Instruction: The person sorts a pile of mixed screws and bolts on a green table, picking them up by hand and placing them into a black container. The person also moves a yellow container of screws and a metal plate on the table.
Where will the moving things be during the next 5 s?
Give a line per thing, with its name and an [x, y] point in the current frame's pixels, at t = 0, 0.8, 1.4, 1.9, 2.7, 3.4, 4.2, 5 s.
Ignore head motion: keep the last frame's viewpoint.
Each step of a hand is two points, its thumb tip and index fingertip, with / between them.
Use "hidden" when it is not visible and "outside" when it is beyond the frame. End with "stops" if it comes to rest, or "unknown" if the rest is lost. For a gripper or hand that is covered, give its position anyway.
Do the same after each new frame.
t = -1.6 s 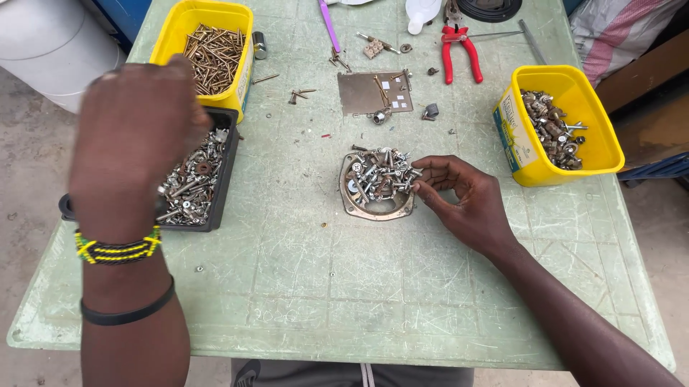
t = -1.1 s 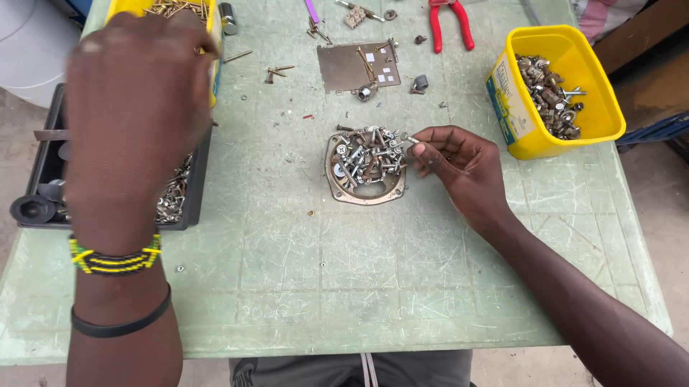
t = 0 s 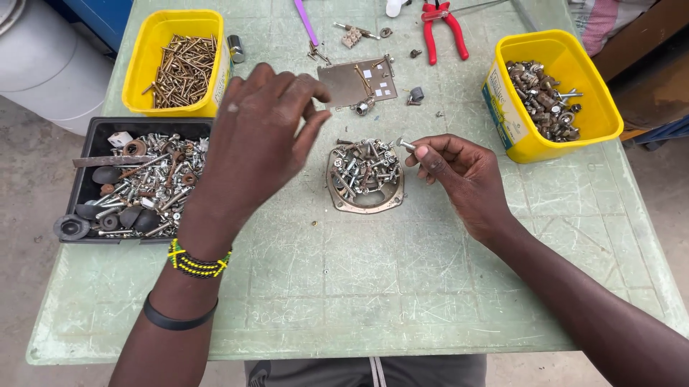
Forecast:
silver bolt: [406, 144] [400, 150] [367, 123] hidden hidden hidden hidden hidden
small silver screw: hidden hidden hidden hidden hidden [348, 142] [347, 137] [330, 114]
left hand: [327, 116]/[322, 97] [269, 72]/[256, 73] [364, 127]/[364, 113] [149, 128]/[162, 111] [332, 144]/[359, 132] [344, 139]/[349, 137] [336, 136]/[342, 133] [323, 118]/[328, 114]
right hand: [420, 152]/[411, 151] [410, 159]/[406, 150] [418, 158]/[415, 138] [418, 154]/[411, 147] [389, 147]/[370, 133] [393, 130]/[387, 122] [392, 134]/[387, 126] [393, 132]/[383, 121]

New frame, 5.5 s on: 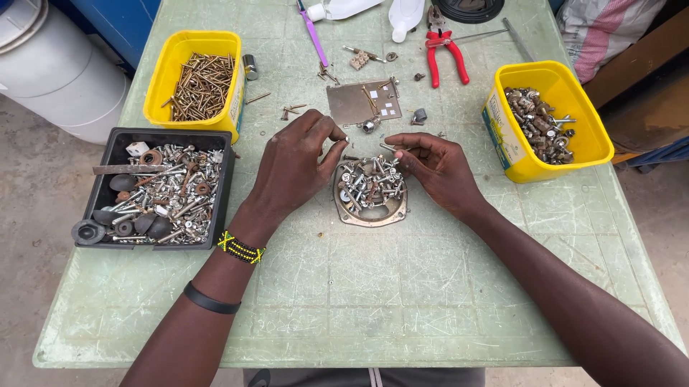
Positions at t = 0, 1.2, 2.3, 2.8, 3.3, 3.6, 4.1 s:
left hand: [340, 142]/[339, 137] [226, 163]/[230, 145] [367, 153]/[364, 147] [374, 158]/[373, 156] [364, 157]/[370, 154] stops

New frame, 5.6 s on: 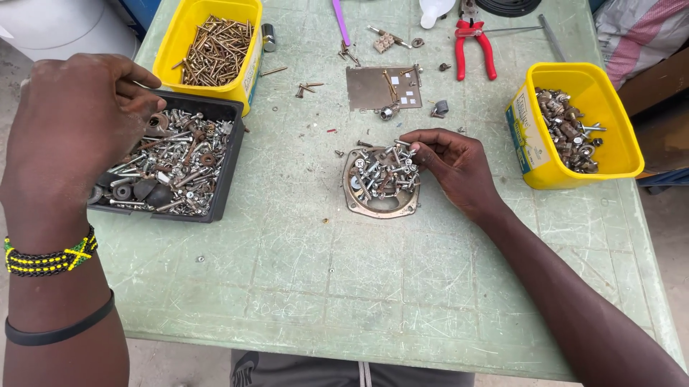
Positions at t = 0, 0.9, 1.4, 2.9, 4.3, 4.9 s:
left hand: [154, 103]/[156, 94] [412, 161]/[413, 145] [194, 118]/[192, 107] [375, 143]/[377, 142] [269, 112]/[275, 97] [403, 138]/[410, 140]
right hand: [413, 147]/[403, 139] [417, 150]/[423, 139] [441, 127]/[433, 127] [429, 133]/[423, 135] [433, 135]/[424, 132] [421, 137]/[412, 131]

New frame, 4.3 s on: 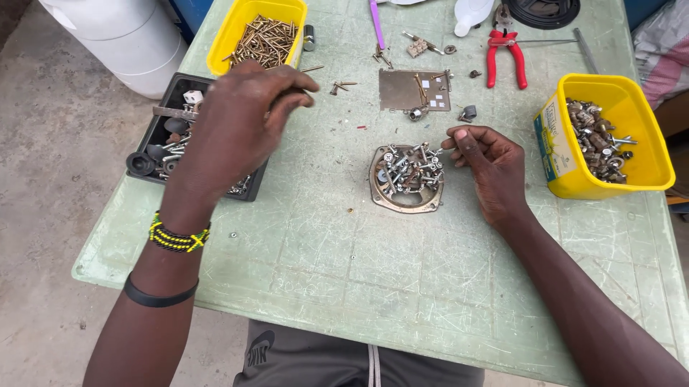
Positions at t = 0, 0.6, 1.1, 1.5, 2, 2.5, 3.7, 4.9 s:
small silver screw: hidden [433, 135] [415, 118] [405, 117] hidden hidden hidden hidden
left hand: [308, 100]/[315, 87] [430, 134]/[437, 136] [413, 118]/[418, 116] [409, 123]/[405, 112] [242, 121]/[248, 109] [374, 123]/[378, 125] [432, 149]/[435, 145] [427, 141]/[428, 134]
right hand: [459, 134]/[450, 132] [447, 135]/[439, 130] [444, 138]/[435, 134] [438, 142]/[429, 136] [441, 146]/[435, 140] [438, 153]/[430, 141] [440, 147]/[432, 142] [439, 146]/[429, 141]

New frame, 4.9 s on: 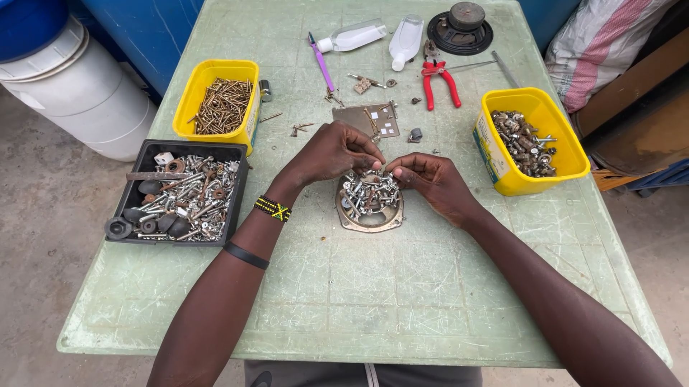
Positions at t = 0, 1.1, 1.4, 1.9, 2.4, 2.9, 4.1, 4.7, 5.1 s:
left hand: [382, 167]/[383, 161] [360, 154]/[365, 144] [234, 169]/[245, 166] [265, 151]/[284, 140] [375, 156]/[392, 150] [369, 167]/[385, 160] [367, 166]/[387, 161] [374, 167]/[383, 164] [380, 168]/[385, 163]

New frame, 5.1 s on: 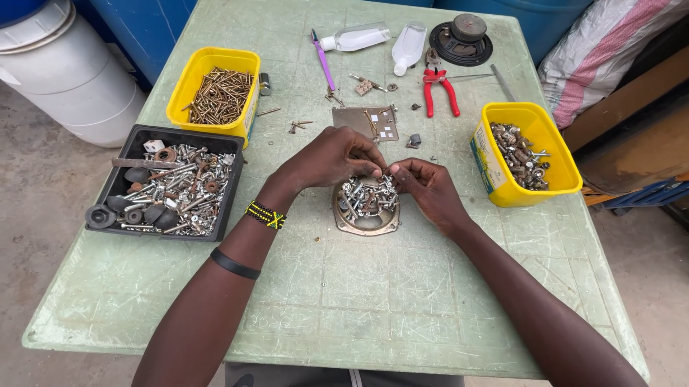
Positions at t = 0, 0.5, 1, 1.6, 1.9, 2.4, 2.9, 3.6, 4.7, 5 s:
left hand: [381, 171]/[386, 167] [380, 164]/[391, 167] [379, 169]/[389, 167] [305, 149]/[306, 144] [205, 127]/[209, 120] [267, 165]/[269, 158] [282, 174]/[288, 169] [242, 160]/[250, 156] [380, 172]/[382, 171] [381, 173]/[384, 169]

